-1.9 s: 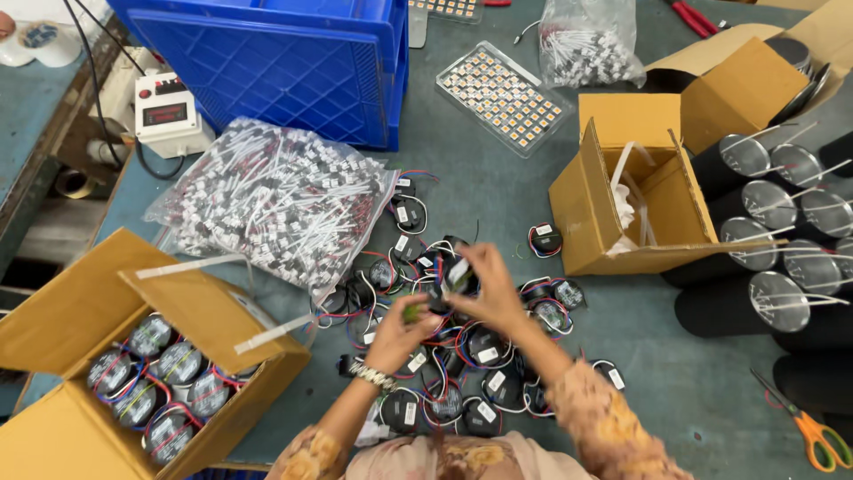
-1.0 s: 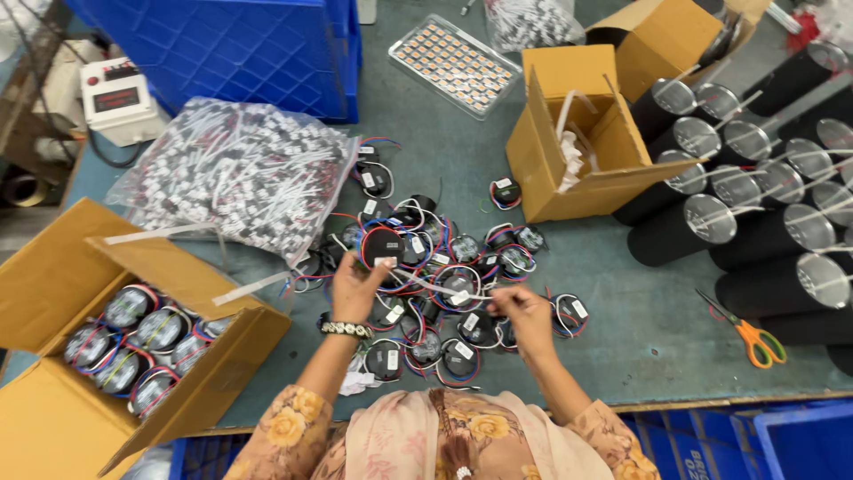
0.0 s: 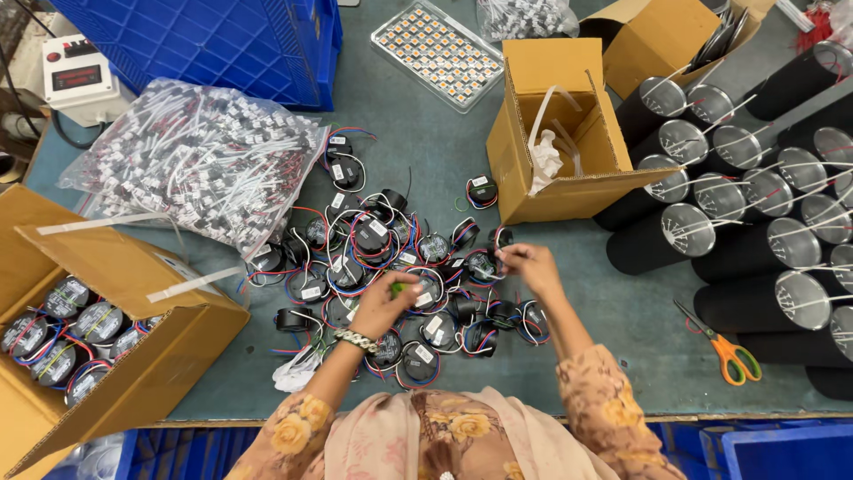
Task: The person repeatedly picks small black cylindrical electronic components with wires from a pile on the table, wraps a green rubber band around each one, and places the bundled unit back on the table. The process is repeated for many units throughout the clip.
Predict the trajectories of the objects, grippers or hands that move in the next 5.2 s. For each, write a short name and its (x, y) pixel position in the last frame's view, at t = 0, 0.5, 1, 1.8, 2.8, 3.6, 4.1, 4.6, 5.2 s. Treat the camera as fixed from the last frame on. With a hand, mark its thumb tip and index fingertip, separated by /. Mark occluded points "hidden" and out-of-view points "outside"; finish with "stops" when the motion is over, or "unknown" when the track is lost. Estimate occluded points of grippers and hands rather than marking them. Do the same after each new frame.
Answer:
bunch of green rubber bands: (396, 287) hidden hidden (428, 319) hidden hidden (518, 293) (506, 304) (463, 282)
black round component with wires: hidden (438, 312) (415, 364) (472, 378) (389, 359) stops
black round component with wires: (464, 233) (464, 233) (464, 233) (464, 233) (473, 234) (532, 302) (558, 324) (540, 340) (507, 309)
left hand: (419, 292)/(415, 279) (443, 325)/(450, 300) (431, 365)/(417, 350) (443, 330)/(441, 323) (483, 238)/(465, 229) (548, 314)/(545, 291) (561, 344)/(559, 292) (539, 354)/(544, 299) (515, 325)/(493, 291)
right hand: (503, 254)/(499, 252) (482, 317)/(478, 319) (537, 302)/(531, 300) (470, 396)/(487, 367) (542, 343)/(537, 332) (557, 331)/(563, 301) (576, 353)/(592, 327) (541, 355)/(543, 339) (611, 316)/(604, 310)

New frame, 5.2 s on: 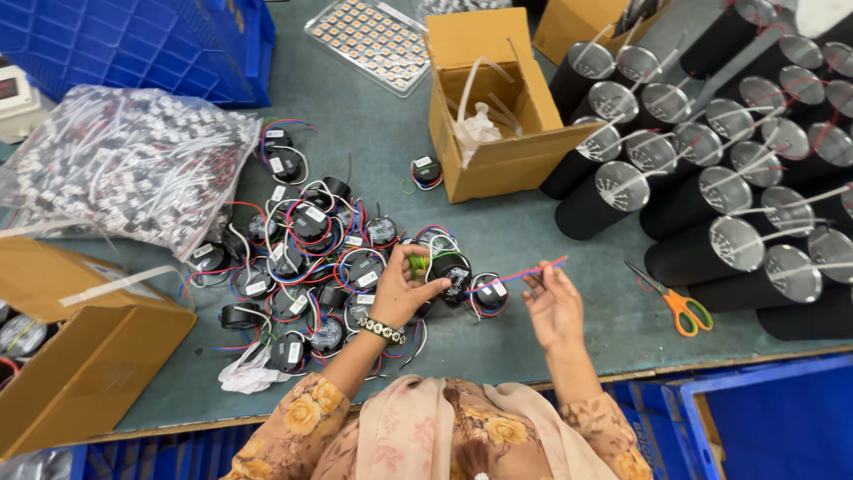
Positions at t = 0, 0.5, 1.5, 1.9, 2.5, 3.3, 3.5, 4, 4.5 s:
bunch of green rubber bands: (418, 261) (415, 238) (475, 248) (443, 236) (410, 223) stops
left hand: (449, 285)/(427, 254) (401, 231)/(409, 227) (476, 254)/(484, 240) (408, 216)/(412, 211) (431, 210)/(434, 196) (441, 273)/(445, 246) (451, 310)/(459, 290) (454, 340)/(462, 307) (466, 346)/(462, 307)
right hand: (550, 271)/(544, 267) (535, 283)/(531, 276) (475, 259)/(474, 243) (471, 268)/(470, 258) (488, 325)/(487, 315) (481, 311)/(480, 317) (479, 307)/(476, 320) (495, 280)/(489, 293) (532, 314)/(532, 302)

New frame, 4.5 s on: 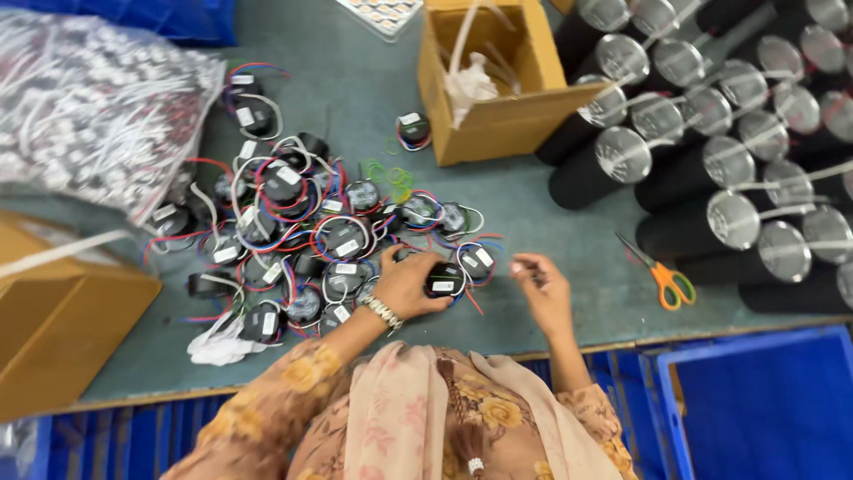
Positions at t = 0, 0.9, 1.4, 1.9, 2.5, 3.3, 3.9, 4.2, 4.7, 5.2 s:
open cardboard box with white scraps: (493, 83) (493, 83) (285, 23) outside outside outside outside outside hidden hidden
black round component with wires: (444, 280) (418, 297) (306, 326) (232, 367) (98, 435) outside (168, 349) (277, 309) (327, 261) (374, 293)
left hand: (448, 303)/(443, 262) (427, 307)/(417, 283) (310, 347)/(290, 323) (228, 398)/(207, 361) (80, 455)/(62, 440) outside (150, 393)/(119, 333) (209, 342)/(230, 279) (287, 260)/(295, 235) (179, 309)/(175, 302)
right hand: (516, 268)/(516, 256) (473, 172)/(515, 111) unknown

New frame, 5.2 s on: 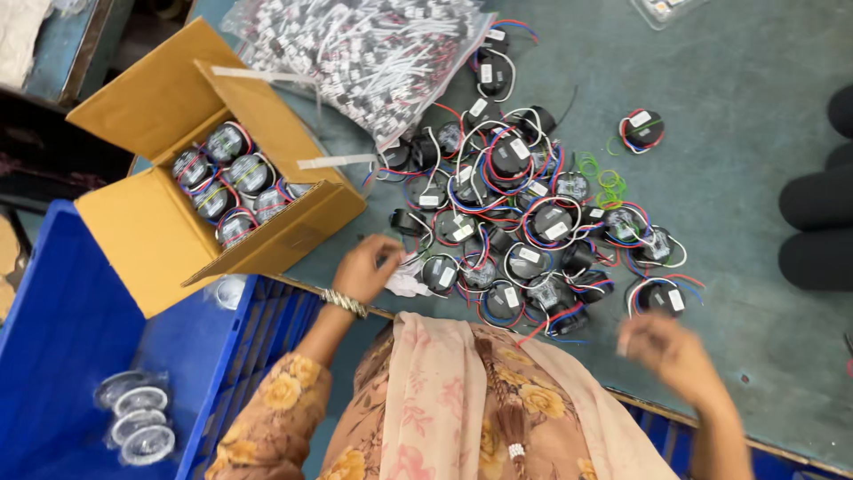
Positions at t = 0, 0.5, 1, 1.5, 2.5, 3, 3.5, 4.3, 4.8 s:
crumpled white paper: (407, 277) (410, 272) (378, 252) (369, 283) (383, 283) stops
black round component with wires: (658, 299) (658, 299) (658, 299) (658, 299) (658, 299) (658, 299) (658, 299) (658, 299) (692, 306)
left hand: (403, 256)/(399, 247) (399, 287)/(393, 260) (364, 273)/(346, 236) (364, 285)/(366, 274) (457, 320)/(479, 265) (527, 252)/(533, 217) (527, 279)/(524, 261) (640, 261)/(675, 234) (593, 177)/(601, 163)
right hand: (628, 345)/(624, 339) (464, 342)/(437, 319) (439, 294)/(437, 279) (448, 312)/(445, 292) (560, 343)/(623, 320) (601, 264)/(660, 226) (618, 341)/(623, 308) (714, 371)/(721, 361) (681, 304)/(715, 285)

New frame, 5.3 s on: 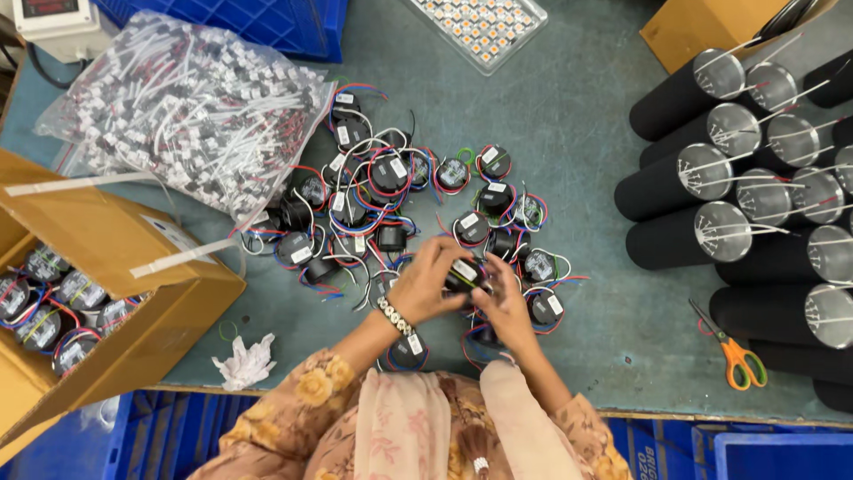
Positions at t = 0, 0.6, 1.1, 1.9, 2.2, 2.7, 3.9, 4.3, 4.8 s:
black round component with wires: (462, 275) (490, 340) (502, 309) (499, 298) (499, 298) (499, 298) hidden hidden hidden
black round component with wires: (545, 308) (545, 308) (545, 308) (524, 309) (539, 308) (542, 316) (483, 331) stops
black round component with wires: hidden hidden (379, 295) (379, 295) (390, 288) (409, 278) (444, 339) stops
bunch of black wired components: hidden hidden hidden hidden hidden hidden (468, 273) (331, 145) (343, 170)
left hand: (464, 297)/(466, 252) (459, 349)/(458, 337) (453, 381)/(448, 369) (365, 260)/(356, 239) (412, 313)/(420, 253) (417, 288)/(418, 266) (456, 263)/(448, 243) (288, 121)/(329, 120) (319, 156)/(290, 136)
right hand: (477, 290)/(485, 260) (495, 339)/(479, 313) (510, 312)/(507, 293) (498, 306)/(518, 283) (513, 332)/(533, 294) (522, 330)/(540, 297) (493, 290)/(504, 267) (366, 179)/(368, 135) (389, 205)/(383, 173)

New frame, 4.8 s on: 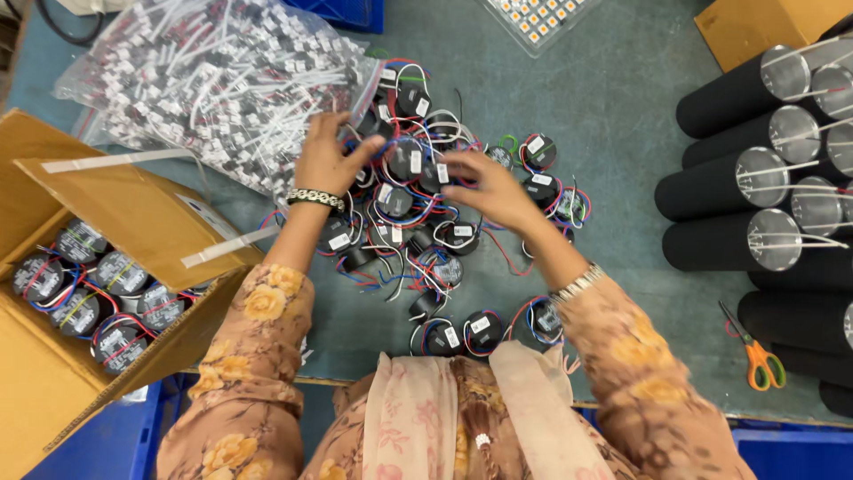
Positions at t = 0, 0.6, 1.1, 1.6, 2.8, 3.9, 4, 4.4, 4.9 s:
black round component with wires: (546, 320) (556, 318) (429, 164) (422, 161) hidden hidden hidden hidden hidden
black round component with wires: (443, 339) (443, 339) (443, 339) (443, 339) (449, 344) (409, 164) (448, 168) stops
black round component with wires: (484, 329) (484, 329) (484, 329) (485, 337) (389, 201) hidden hidden hidden hidden
bunch of black wired components: (404, 157) (422, 170) hidden hidden hidden hidden hidden hidden hidden
left hand: (376, 139)/(345, 115) (504, 302)/(507, 279) (481, 230)/(483, 200) (424, 181)/(408, 117) (399, 173)/(413, 157) (389, 153)/(364, 101) (384, 153)/(368, 129) (437, 254)/(436, 249) (501, 215)/(503, 213)
right hand: (449, 197)/(444, 160) (539, 323)/(551, 290) (431, 223)/(437, 172) (493, 359)/(482, 317) (452, 334)/(456, 297) (445, 179)/(448, 149) (451, 182)/(449, 151) (559, 232)/(557, 228) (577, 209)/(585, 205)

